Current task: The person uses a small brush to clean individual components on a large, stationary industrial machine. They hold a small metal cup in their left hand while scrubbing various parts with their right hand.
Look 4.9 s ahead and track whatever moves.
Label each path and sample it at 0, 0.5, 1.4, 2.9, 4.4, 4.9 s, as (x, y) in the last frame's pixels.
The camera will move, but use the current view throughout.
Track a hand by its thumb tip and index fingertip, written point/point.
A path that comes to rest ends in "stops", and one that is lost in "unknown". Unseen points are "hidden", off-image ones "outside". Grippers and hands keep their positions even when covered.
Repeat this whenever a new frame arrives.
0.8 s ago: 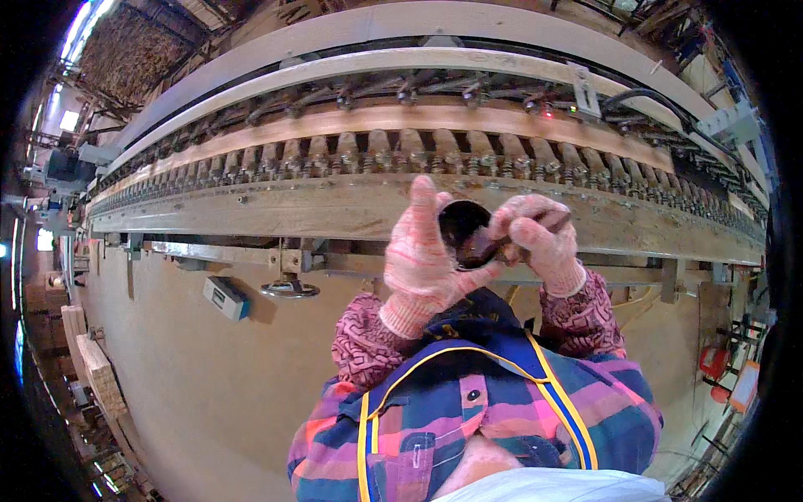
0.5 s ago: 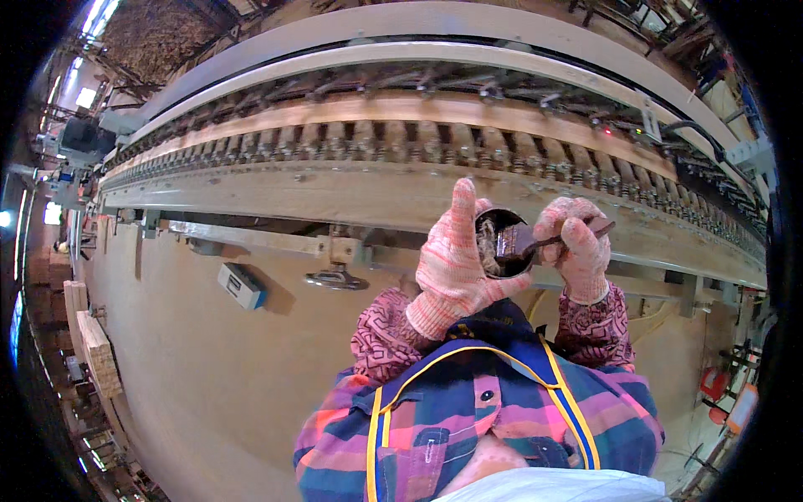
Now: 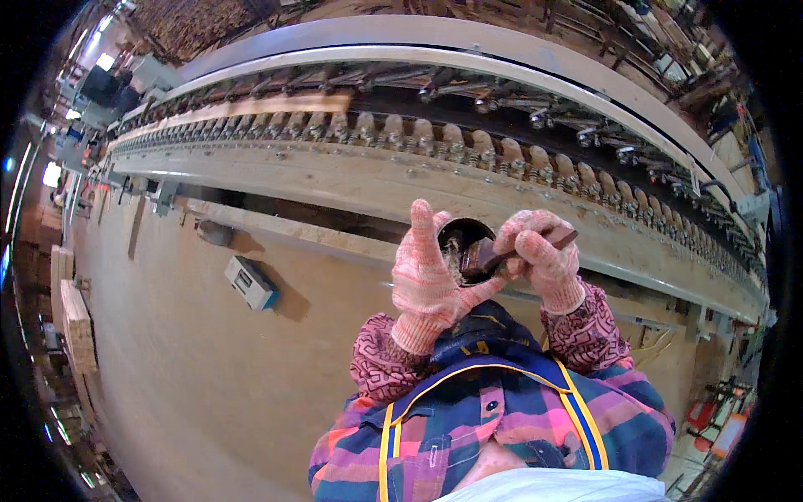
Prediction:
small metal cup: (467, 251) (405, 264) (185, 287) (143, 167) (130, 158) (129, 159)
small brown-handled brush: (508, 252) (441, 251) (188, 279) (178, 108) (210, 96) (194, 106)
left hand: (495, 282)/(415, 202) (447, 293)/(342, 224) (217, 302)/(153, 270) (154, 179)/(131, 156) (138, 164)/(122, 149) (137, 165)/(120, 153)
right hand: (524, 241)/(515, 246) (455, 233)/(449, 239) (183, 271)/(194, 273) (176, 101)/(183, 99) (206, 99)/(213, 96) (190, 108)/(197, 107)

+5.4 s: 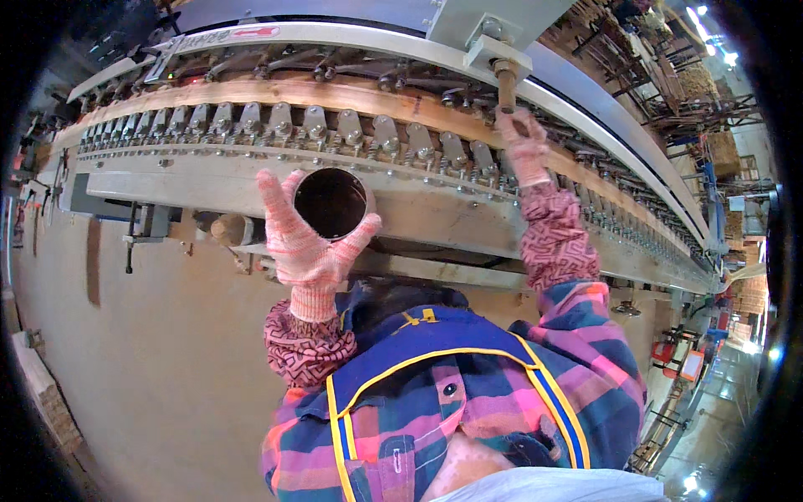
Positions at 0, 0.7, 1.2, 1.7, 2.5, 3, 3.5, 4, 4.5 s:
small metal cup: (333, 203) (333, 206) (339, 195) (332, 199) (331, 206) (329, 204) (334, 204) (327, 208) (379, 229)
small brown-handled brush: (512, 119) (517, 112) (522, 121) (522, 117) (527, 130) (520, 119) (529, 130) (519, 120) (538, 221)
left hand: (376, 224)/(259, 175) (377, 223)/(265, 177) (379, 211)/(272, 162) (378, 225)/(272, 169) (373, 224)/(261, 174) (374, 223)/(261, 168) (377, 227)/(263, 168) (364, 230)/(261, 170) (405, 263)/(323, 175)
right hand: (509, 120)/(508, 113) (523, 132)/(524, 118) (523, 127)/(523, 119) (519, 128)/(521, 117) (527, 127)/(529, 130) (516, 114)/(515, 115) (515, 127)/(517, 122) (508, 114)/(509, 116) (569, 225)/(560, 221)

